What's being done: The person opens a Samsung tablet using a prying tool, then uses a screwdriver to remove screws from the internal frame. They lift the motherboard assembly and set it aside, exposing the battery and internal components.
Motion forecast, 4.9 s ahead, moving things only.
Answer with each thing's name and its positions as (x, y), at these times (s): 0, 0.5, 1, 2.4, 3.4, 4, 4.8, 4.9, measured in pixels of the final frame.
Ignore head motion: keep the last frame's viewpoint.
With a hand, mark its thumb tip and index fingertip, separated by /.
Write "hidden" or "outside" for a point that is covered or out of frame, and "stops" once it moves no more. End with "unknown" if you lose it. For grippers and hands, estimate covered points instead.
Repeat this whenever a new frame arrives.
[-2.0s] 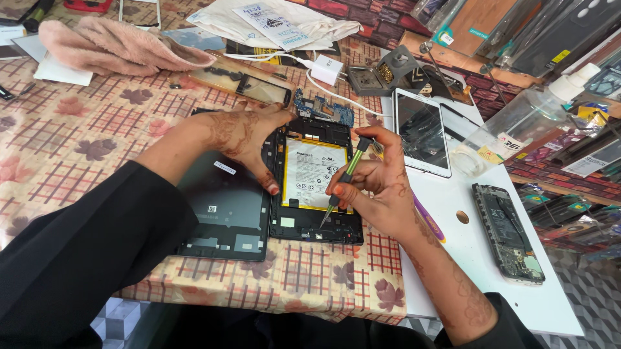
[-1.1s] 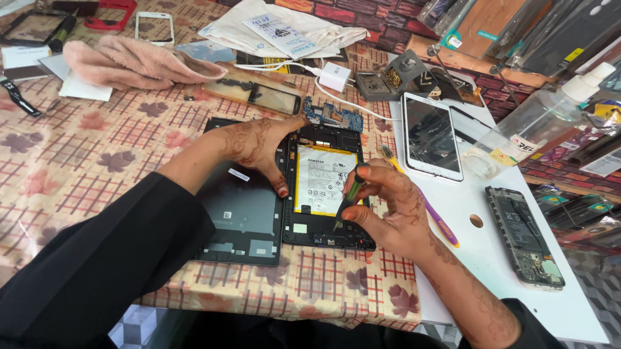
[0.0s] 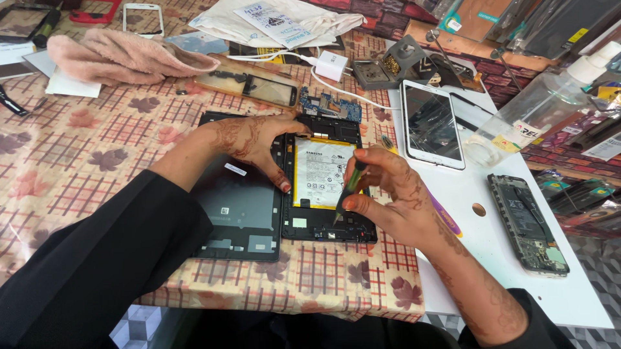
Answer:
right hand: (347, 205)/(356, 156) (347, 199)/(365, 144) (353, 199)/(365, 144) (351, 209)/(370, 153) (349, 207)/(370, 158) (348, 200)/(371, 151) (351, 204)/(362, 159) (349, 202)/(361, 158)

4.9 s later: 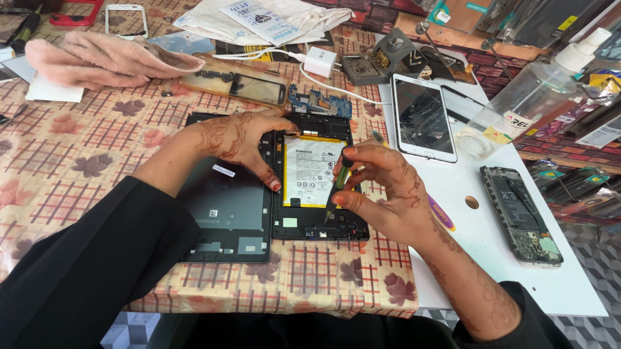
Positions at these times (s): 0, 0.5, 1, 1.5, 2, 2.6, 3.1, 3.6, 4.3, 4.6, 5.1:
green and black precision screwdriver: (338, 187) (345, 183) (367, 164) (370, 165) (340, 190) (338, 190) (343, 198) (336, 197) (337, 203) (335, 202) (334, 198)
left hand: (272, 192)/(296, 135) (283, 188)/(313, 134) (308, 218)/(318, 200) (305, 201)/(312, 192) (269, 137)/(273, 127) (263, 137)/(269, 131) (254, 142)/(267, 134) (257, 140)/(264, 126) (299, 251)/(317, 220) stops
right hand: (338, 200)/(348, 154) (348, 189)/(366, 140) (371, 171)/(410, 132) (368, 174)/(407, 128) (343, 194)/(369, 153) (343, 196)/(366, 156) (340, 210)/(372, 171) (333, 217)/(358, 170) (344, 221)/(362, 176) (332, 219)/(359, 173) (329, 221)/(345, 168)

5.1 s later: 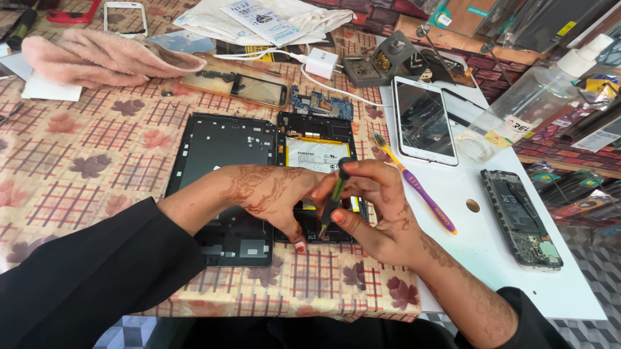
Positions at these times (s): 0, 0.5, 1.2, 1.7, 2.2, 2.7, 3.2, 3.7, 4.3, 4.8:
green and black precision screwdriver: (334, 198) (326, 203) (332, 200) (336, 197) (350, 194) (348, 192) (346, 195) (349, 199) (342, 195) (347, 195)
left hand: (298, 252)/(315, 218) (297, 249)/(313, 206) (310, 243)/(306, 210) (310, 242)/(312, 212) (313, 241)/(318, 231) (289, 175)/(298, 170) (274, 149)/(264, 147) (264, 165)/(260, 150) (273, 140)/(277, 138) (296, 152)/(301, 146)
right hand: (328, 220)/(345, 169) (330, 232)/(339, 179) (330, 221)/(337, 163) (338, 209)/(351, 148) (348, 206)/(364, 156) (345, 207)/(365, 157) (343, 209)/(362, 165) (350, 207)/(365, 171) (347, 215)/(360, 169) (344, 203)/(359, 161)

